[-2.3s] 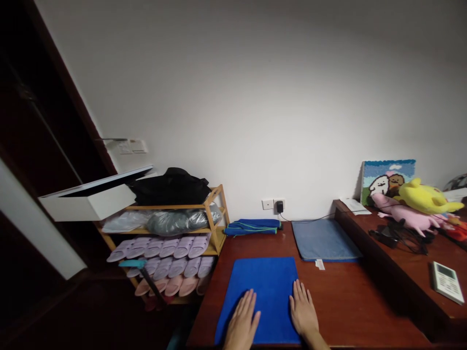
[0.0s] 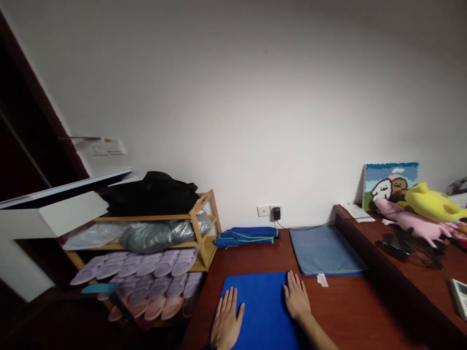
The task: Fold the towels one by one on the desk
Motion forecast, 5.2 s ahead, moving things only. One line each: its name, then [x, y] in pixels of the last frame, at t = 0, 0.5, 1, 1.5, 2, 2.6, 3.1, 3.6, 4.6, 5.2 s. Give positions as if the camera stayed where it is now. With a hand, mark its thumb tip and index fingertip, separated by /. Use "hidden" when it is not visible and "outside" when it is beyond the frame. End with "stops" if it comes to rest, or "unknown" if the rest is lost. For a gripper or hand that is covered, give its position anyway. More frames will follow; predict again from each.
left hand: [243, 305]/[237, 288] [252, 297]/[250, 279] [254, 290]/[250, 275] [235, 290]/[232, 277] [278, 289]/[277, 275] [230, 294]/[228, 279] [264, 296]/[265, 276] [247, 299]/[241, 284] [284, 313]/[283, 291] [235, 316]/[229, 298]
right hand: [286, 287]/[289, 274] [287, 286]/[289, 272] [287, 288]/[290, 275] [287, 288]/[290, 275] [287, 290]/[290, 275] [286, 288]/[290, 275] [285, 295]/[288, 280] [285, 294]/[288, 280] [288, 309]/[288, 291] [287, 306]/[291, 289]

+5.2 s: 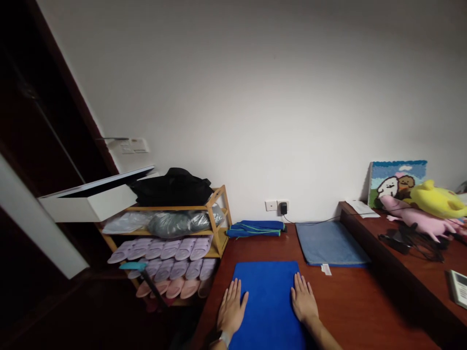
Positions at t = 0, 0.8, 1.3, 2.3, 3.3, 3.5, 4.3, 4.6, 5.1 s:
left hand: [246, 294]/[240, 279] [293, 304]/[289, 285] [240, 304]/[234, 288] [260, 320]/[257, 298] [304, 341]/[301, 313] [282, 338]/[278, 310] [240, 331]/[235, 307] [242, 325]/[237, 302] [286, 276]/[284, 263]
right hand: [292, 288]/[295, 275] [293, 301]/[296, 286] [293, 302]/[298, 287] [295, 315]/[298, 298] [298, 334]/[297, 313] [297, 332]/[299, 312] [292, 280]/[295, 268] stops

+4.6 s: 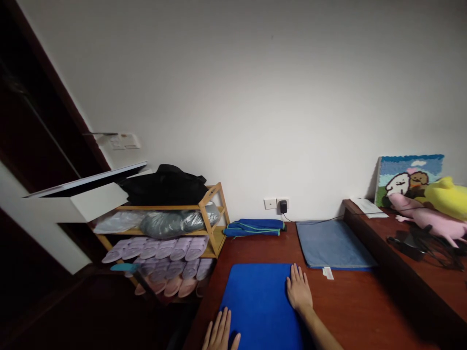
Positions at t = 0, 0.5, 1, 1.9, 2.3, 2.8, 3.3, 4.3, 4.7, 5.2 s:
left hand: [236, 332]/[231, 307] [284, 280]/[282, 266] [242, 272]/[239, 261] [243, 274]/[240, 262] [281, 282]/[279, 265] [246, 283]/[241, 269] [245, 283]/[241, 268] [239, 297]/[233, 281] [259, 304]/[257, 283] [249, 315]/[244, 294]
right hand: [288, 277]/[292, 265] [289, 280]/[292, 267] [288, 278]/[293, 265] [288, 278]/[292, 266] [289, 279]/[292, 266] [288, 277]/[293, 265] [290, 289]/[294, 275] [290, 290]/[294, 276] [292, 309]/[297, 291] [292, 311]/[296, 292]

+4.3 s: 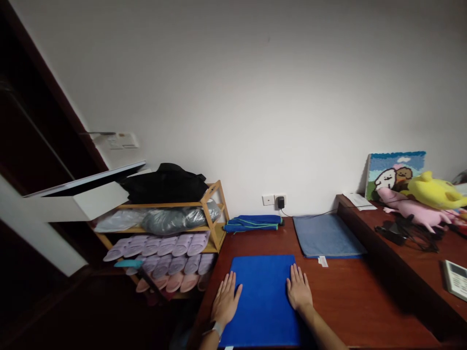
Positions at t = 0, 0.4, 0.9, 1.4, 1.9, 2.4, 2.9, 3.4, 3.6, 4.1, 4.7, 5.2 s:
left hand: [241, 285]/[234, 271] [260, 290]/[258, 272] [251, 300]/[246, 283] [257, 305]/[255, 283] [260, 317]/[258, 295] [240, 309]/[240, 292] [284, 294]/[283, 275] [286, 273]/[285, 258] [288, 264]/[285, 253] [246, 265]/[243, 255] [282, 271]/[282, 258] [246, 267]/[241, 257]
right hand: [288, 277]/[292, 265] [290, 293]/[294, 278] [290, 295]/[294, 279] [290, 310]/[294, 291] [290, 313]/[293, 295] [291, 308]/[294, 291] [285, 264]/[287, 253] stops

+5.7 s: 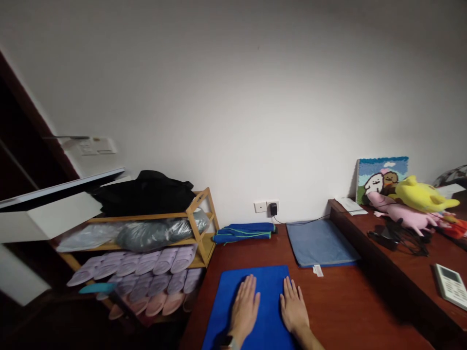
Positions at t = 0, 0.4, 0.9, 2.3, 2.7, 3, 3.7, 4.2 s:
left hand: [258, 293]/[257, 276] [258, 305]/[254, 286] [233, 306]/[225, 290] [226, 326]/[219, 306] [246, 324]/[242, 300] [284, 343]/[282, 314] [221, 346]/[216, 321] [216, 348]/[213, 322]
right hand: [281, 294]/[284, 279] [281, 295]/[284, 280] [281, 297]/[285, 282] [285, 318]/[289, 298] [287, 332]/[290, 309] [287, 334]/[287, 312] [285, 325]/[288, 305] [279, 279]/[283, 266]

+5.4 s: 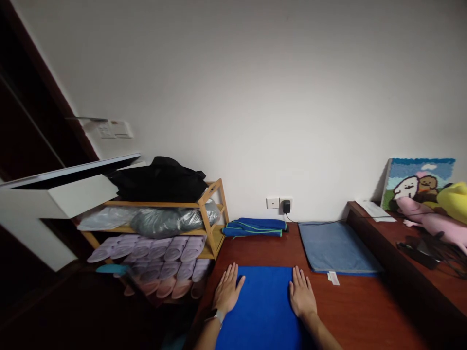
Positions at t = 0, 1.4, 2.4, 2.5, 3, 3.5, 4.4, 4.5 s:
left hand: [242, 279]/[238, 264] [244, 293]/[237, 276] [245, 311]/[239, 291] [235, 311]/[228, 291] [268, 321]/[262, 294] [248, 326]/[242, 302] [226, 327]/[221, 305] [224, 330]/[221, 307]
right hand: [291, 282]/[293, 269] [292, 291]/[295, 276] [294, 310]/[298, 292] [294, 309]/[297, 291] [294, 335]/[298, 311] [295, 332]/[299, 309] [297, 329]/[301, 307] [298, 324]/[302, 304]

